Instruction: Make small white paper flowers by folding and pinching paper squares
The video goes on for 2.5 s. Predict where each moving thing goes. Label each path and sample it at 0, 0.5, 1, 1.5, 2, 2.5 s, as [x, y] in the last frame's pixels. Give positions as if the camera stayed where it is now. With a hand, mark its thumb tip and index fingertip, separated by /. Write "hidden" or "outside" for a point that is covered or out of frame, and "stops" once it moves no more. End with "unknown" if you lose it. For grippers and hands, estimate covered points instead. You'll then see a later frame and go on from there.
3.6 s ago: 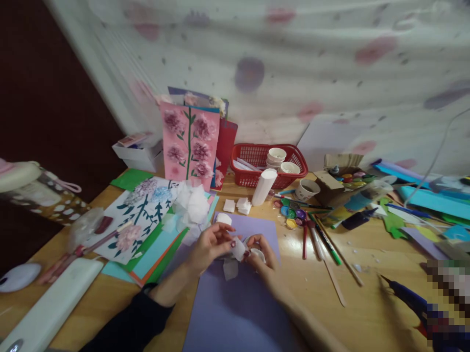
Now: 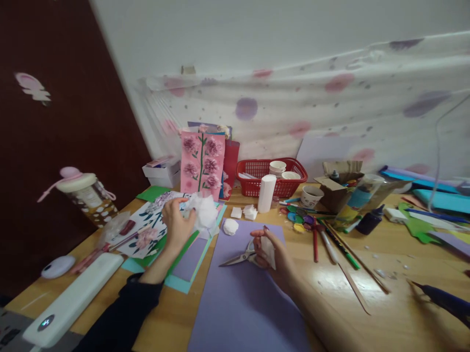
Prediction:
small white paper square: [268, 251] [268, 250] [264, 244] [251, 231] stops
left hand: [198, 211]/[195, 204] [267, 257]/[267, 243] [257, 232]/[248, 231] [256, 237]/[250, 228] [256, 235]/[257, 232] [249, 229]/[254, 231]
right hand: [261, 226]/[252, 234] [274, 221]/[259, 222] [266, 224]/[258, 227] [255, 230]/[256, 240] [255, 232]/[253, 239] [256, 231]/[253, 236]

